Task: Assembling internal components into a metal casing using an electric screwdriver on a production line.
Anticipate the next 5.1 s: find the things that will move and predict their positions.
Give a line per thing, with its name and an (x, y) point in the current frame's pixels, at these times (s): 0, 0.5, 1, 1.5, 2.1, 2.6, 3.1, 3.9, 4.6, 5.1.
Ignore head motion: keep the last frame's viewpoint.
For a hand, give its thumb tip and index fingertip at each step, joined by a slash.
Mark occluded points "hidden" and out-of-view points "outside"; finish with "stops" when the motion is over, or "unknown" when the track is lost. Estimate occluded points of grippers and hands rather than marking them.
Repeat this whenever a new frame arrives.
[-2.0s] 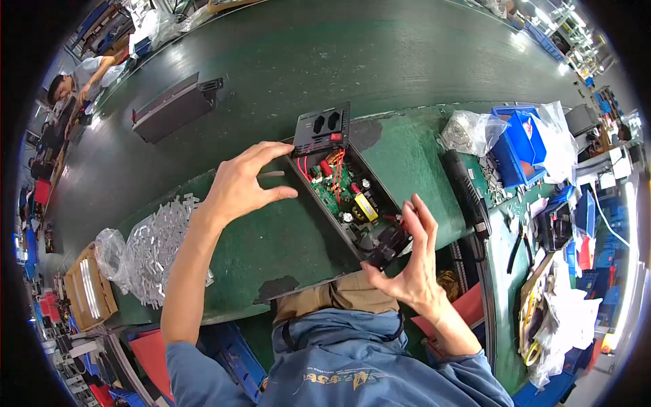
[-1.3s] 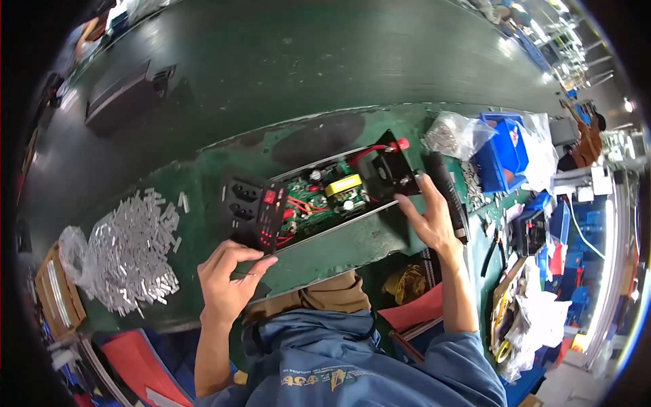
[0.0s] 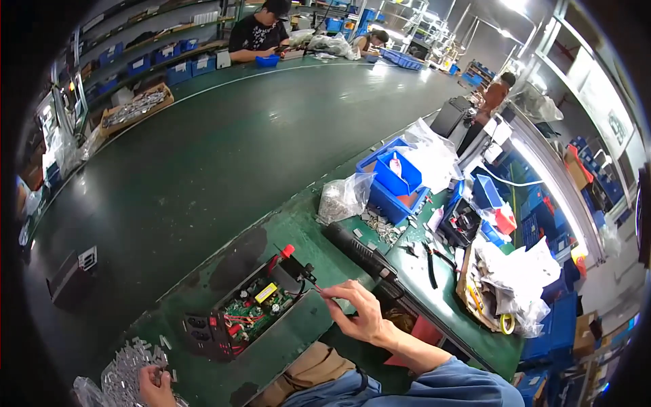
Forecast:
black electric screwdriver: (361, 253) (361, 253) (361, 253) (361, 253) (361, 253) (359, 245) (371, 329) (331, 360) stops
metal tweezers: hidden (248, 396) (242, 367) (251, 334) (256, 335) (268, 334) (276, 332) (267, 330) stops
small metal clamp plate: hidden (263, 396) (306, 324) (295, 327) (294, 322) (283, 305) stops
left hand: (161, 378)/(149, 372) (259, 398)/(249, 380) (226, 356)/(250, 344) (258, 333)/(249, 324) (264, 335)/(256, 328) (271, 334)/(264, 325) (274, 325)/(274, 312) (272, 322)/(269, 314) (275, 326)/(270, 318) (276, 322)/(269, 312)
right hand: (329, 302)/(326, 291) (275, 396)/(258, 393) (305, 333)/(301, 319) (300, 324)/(294, 320) (299, 325)/(294, 320) (373, 258)/(380, 239) (364, 356)/(364, 341) (355, 363)/(338, 359) (359, 363)/(343, 360) (362, 362)/(347, 363)

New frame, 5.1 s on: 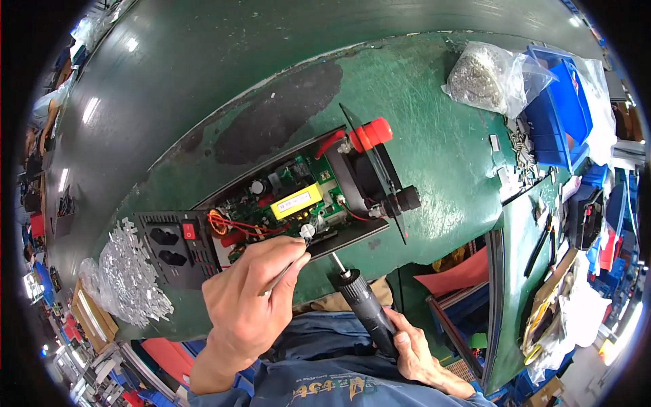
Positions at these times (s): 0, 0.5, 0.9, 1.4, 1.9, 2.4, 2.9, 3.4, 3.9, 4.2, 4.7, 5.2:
metal tweezers: (285, 270) (281, 270) (280, 270) (278, 268) (286, 274) (287, 270) (305, 282) (293, 281) (285, 267) (279, 270) (275, 270) (297, 286)
left hand: (300, 258)/(291, 245) (301, 257)/(292, 245) (298, 259)/(288, 249) (297, 257)/(289, 245) (297, 263)/(293, 250) (301, 261)/(295, 246) (306, 263)/(305, 253) (294, 247)/(279, 207) (283, 233)/(277, 198) (286, 228)/(278, 208) (277, 227)/(276, 208) (305, 276)/(292, 251)
right hand: (395, 336)/(379, 309) (392, 332)/(376, 308) (389, 333)/(378, 307) (388, 333)/(376, 306) (390, 331)/(377, 305) (390, 330)/(378, 303) (371, 348)/(375, 319) (368, 347)/(372, 320) (365, 348)/(370, 325) (364, 349)/(369, 325) stops

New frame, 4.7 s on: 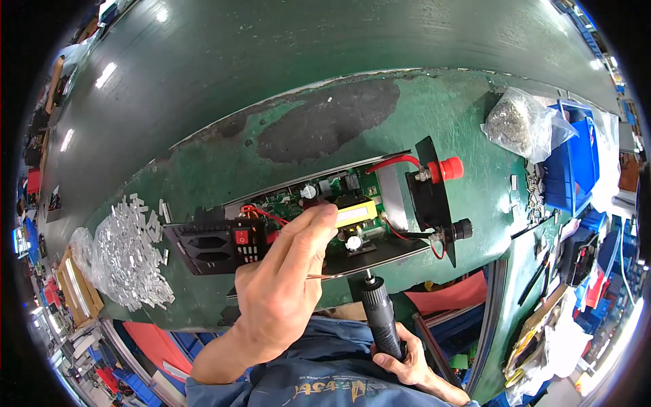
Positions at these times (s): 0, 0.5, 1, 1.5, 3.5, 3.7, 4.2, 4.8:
open black inverter casing with circuit board: (327, 217) (326, 219) (326, 219) (327, 219) (340, 205) (339, 200) (300, 237) (304, 232)
black electric screwdriver: (379, 318) (381, 319) (380, 320) (381, 320) (490, 218) stops
metal tweezers: (315, 277) (328, 293) (334, 291) (334, 292) (229, 222) (225, 162) (242, 307) (153, 289)
left hand: (322, 234)/(326, 216) (335, 284)/(330, 260) (320, 280)/(334, 254) (322, 280)/(342, 254) (241, 207)/(236, 184) (265, 195)/(257, 179) (289, 299)/(269, 305) (160, 264)/(154, 261)
right hand: (368, 359)/(373, 332) (370, 362)/(374, 335) (409, 342)/(371, 336) (405, 336)/(370, 327) (397, 316)/(439, 281) (362, 288)/(396, 234) (436, 247)/(437, 242) (477, 264)/(500, 246)

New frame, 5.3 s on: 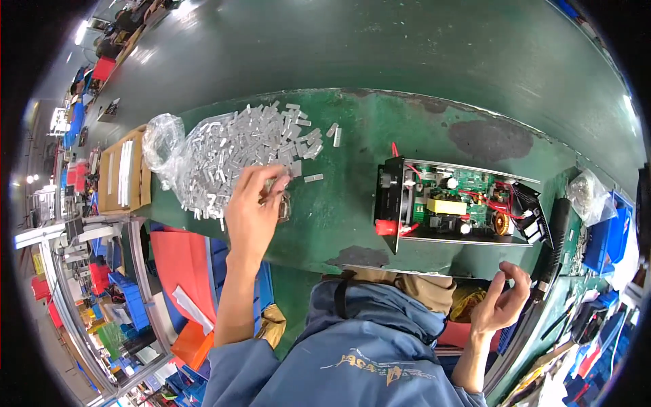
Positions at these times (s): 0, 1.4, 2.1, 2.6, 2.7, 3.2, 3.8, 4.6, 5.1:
black electric screwdriver: (554, 244) (554, 244) (554, 244) (554, 244) (554, 244) (527, 274) (442, 304) stops
metal tweezers: (264, 198) hidden (457, 253) (471, 235) (471, 234) (463, 234) (461, 229) (464, 237) (464, 285)
small metal clamp plate: hidden hidden (482, 265) (492, 263) (491, 262) (490, 229) (487, 228) (488, 228) hidden
left hand: (286, 184)/(280, 173) (229, 195)/(228, 184) (469, 223)/(463, 250) (479, 242)/(475, 228) (478, 242)/(474, 229) (467, 236)/(474, 227) (466, 230)/(473, 223) (469, 238)/(477, 228) (472, 260)/(491, 242)
right hand: (498, 274)/(509, 265) (439, 276)/(452, 265) (482, 269)/(485, 256) (487, 266)/(486, 251) (485, 266)/(486, 252) (500, 305)/(526, 288) (417, 337)/(440, 315) (468, 322)/(421, 319) (432, 335)/(426, 325)

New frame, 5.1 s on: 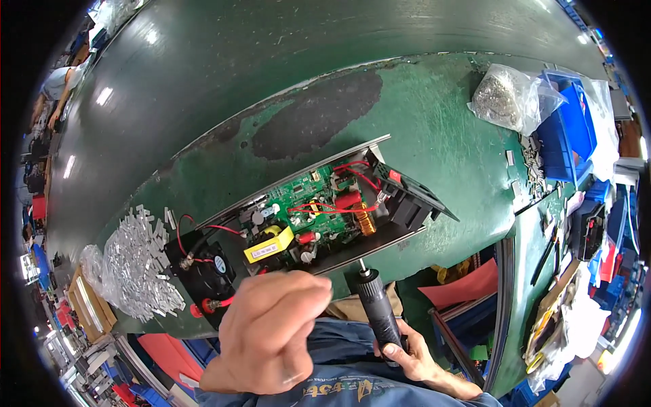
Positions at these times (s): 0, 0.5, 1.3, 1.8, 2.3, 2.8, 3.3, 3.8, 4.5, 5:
black electric screwdriver: (379, 313) (381, 317) (431, 304) (476, 173) (470, 168) (462, 162) (452, 154) stops
metal tweezers: (297, 346) (299, 279) (204, 275) (171, 271) hidden hidden hidden (287, 262) (291, 266) (290, 280)
small metal clamp plate: hidden hidden hidden (174, 253) hidden hidden hidden (365, 257) (372, 263) (337, 250)
left hand: (321, 300)/(322, 278) (322, 272)/(335, 243) (336, 296)/(330, 272) (175, 264)/(166, 257) (165, 269)/(151, 263) (277, 348)/(251, 324) (311, 313)/(313, 301) (302, 275)/(298, 250) (305, 272)/(298, 251) (304, 271)/(298, 260)
right hand: (378, 350)/(375, 337) (410, 332)/(374, 335) (451, 316)/(416, 302) (478, 216)/(488, 192) (406, 266)/(418, 230) (336, 281)/(323, 230) (386, 250)/(387, 229) (372, 264)/(367, 245) (380, 265)/(375, 248) (479, 221)/(500, 200)

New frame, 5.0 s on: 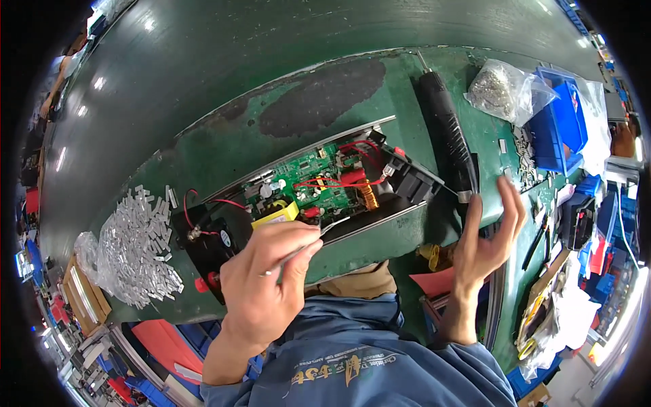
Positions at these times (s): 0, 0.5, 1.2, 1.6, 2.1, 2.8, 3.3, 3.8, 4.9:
open black inverter casing with circuit board: (302, 195) (302, 195) (302, 195) (302, 195) (302, 195) (305, 196) (322, 192) (309, 194) (309, 194)
black electric screwdriver: (448, 134) (443, 245) (361, 293) (362, 300) (366, 300) (363, 305) (358, 308) (472, 220) (484, 141)
metal tweezers: (296, 251) (301, 247) (290, 245) (296, 251) (288, 283) (292, 260) (327, 275) hidden (180, 291)
left hand: (309, 243)/(305, 231) (310, 238)/(307, 230) (307, 237)/(302, 229) (311, 242)/(308, 230) (316, 259)/(310, 245) (310, 254)/(322, 226) (322, 249)/(327, 228) (353, 261)/(355, 240) (192, 290)/(153, 265)
right hand: (473, 201)/(493, 182) (430, 287)/(447, 263) (362, 332)/(371, 300) (393, 314)/(360, 312) (380, 326)/(361, 315) (396, 313)/(356, 316) (386, 300)/(336, 315) (490, 248)/(468, 235) (530, 104)/(527, 94)

